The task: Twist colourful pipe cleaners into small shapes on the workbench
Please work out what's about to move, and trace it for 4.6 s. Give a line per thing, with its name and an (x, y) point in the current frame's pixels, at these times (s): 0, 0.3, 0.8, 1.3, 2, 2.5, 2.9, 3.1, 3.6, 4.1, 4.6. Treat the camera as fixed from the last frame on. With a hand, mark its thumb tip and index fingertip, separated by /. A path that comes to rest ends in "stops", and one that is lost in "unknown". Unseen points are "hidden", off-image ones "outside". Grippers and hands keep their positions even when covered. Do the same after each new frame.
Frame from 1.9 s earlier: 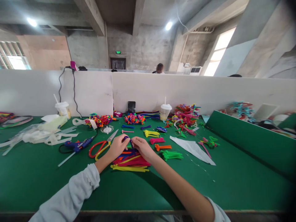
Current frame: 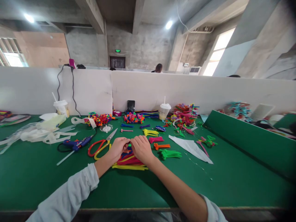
dark blue pipe cleaner: (130, 141) (129, 141) (132, 143) (134, 144) (135, 147) (134, 147) (134, 144) (136, 144) (142, 119) (147, 126) hidden
left hand: (132, 139)/(128, 144) (131, 139)/(128, 142) (131, 139)/(129, 136) (130, 139)/(130, 139) (130, 142)/(131, 142) (131, 140)/(132, 136) (131, 139)/(131, 139) (132, 140)/(133, 140) (140, 118)/(142, 118) (141, 127)/(145, 125) (135, 129)/(137, 130)
right hand: (132, 142)/(131, 144) (132, 142)/(131, 144) (132, 137)/(133, 141) (134, 136)/(135, 140) (134, 138)/(134, 141) (132, 140)/(133, 143) (132, 137)/(134, 142) (135, 136)/(135, 141) (151, 133)/(149, 135) (150, 135)/(147, 137) (141, 145)/(137, 144)

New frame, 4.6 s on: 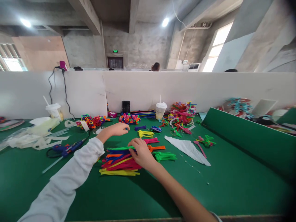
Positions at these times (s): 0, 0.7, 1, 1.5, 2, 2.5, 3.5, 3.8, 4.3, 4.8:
dark blue pipe cleaner: hidden (119, 145) (120, 145) (118, 144) (116, 140) (116, 140) (118, 145) (118, 145) (119, 151) (118, 150)
left hand: (127, 132)/(130, 132) (115, 150)/(115, 149) (115, 148)/(115, 150) (114, 146)/(115, 145) (112, 141)/(112, 143) (114, 142)/(113, 143) (116, 145)/(113, 147) (117, 145)/(115, 147) (118, 149)/(117, 151) (117, 148)/(118, 149)
right hand: (131, 149)/(128, 148) (123, 142)/(122, 144) (126, 142)/(124, 144) (122, 144)/(121, 144) (121, 143)/(121, 148) (118, 143)/(117, 150) (119, 145)/(117, 151) (118, 145)/(118, 150) (120, 150)/(120, 154) (118, 148)/(120, 148)

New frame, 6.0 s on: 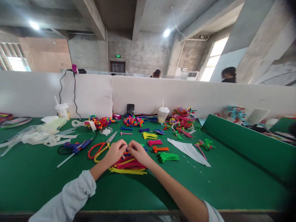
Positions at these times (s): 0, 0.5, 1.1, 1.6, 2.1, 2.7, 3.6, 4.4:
dark blue pipe cleaner: (128, 149) (132, 152) (133, 154) (133, 154) (133, 153) (128, 149) stops
left hand: (127, 145)/(127, 149) (127, 148)/(128, 150) (126, 151)/(127, 152) (127, 151)/(127, 151) (127, 151)/(128, 151) (127, 146)/(127, 149) (128, 146)/(126, 149) (127, 143)/(126, 142)

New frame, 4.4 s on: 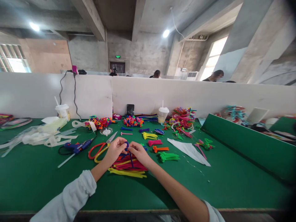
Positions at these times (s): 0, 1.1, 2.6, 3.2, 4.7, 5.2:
dark blue pipe cleaner: (129, 150) (129, 153) (127, 157) (126, 151) (143, 127) hidden
left hand: (127, 143)/(126, 142) (126, 148)/(127, 148) (126, 146)/(125, 145) (126, 144)/(125, 146) (143, 126)/(141, 126) (139, 131)/(137, 134)
right hand: (128, 146)/(130, 150) (129, 144)/(131, 147) (128, 149)/(130, 155) (127, 147)/(127, 154) (159, 129)/(156, 133) (152, 130)/(150, 135)

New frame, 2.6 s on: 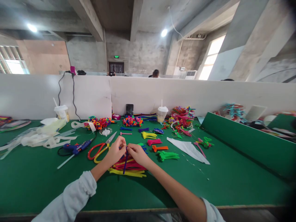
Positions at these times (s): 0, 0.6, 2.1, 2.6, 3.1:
dark blue pipe cleaner: (126, 157) (125, 151) (142, 127) hidden hidden
left hand: (126, 146)/(125, 145) (126, 144)/(125, 146) (142, 126)/(140, 125) (139, 131)/(137, 134) (126, 148)/(125, 149)
right hand: (128, 149)/(130, 155) (126, 147)/(127, 154) (159, 128)/(155, 133) (151, 130)/(149, 135) (139, 137)/(139, 143)

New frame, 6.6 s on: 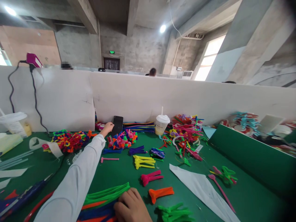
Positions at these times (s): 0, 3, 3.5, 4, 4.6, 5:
black smartphone: (117, 125) (99, 123) (96, 123) (93, 123) stops
left hand: (116, 125)/(115, 125) (97, 122)/(97, 121) unknown

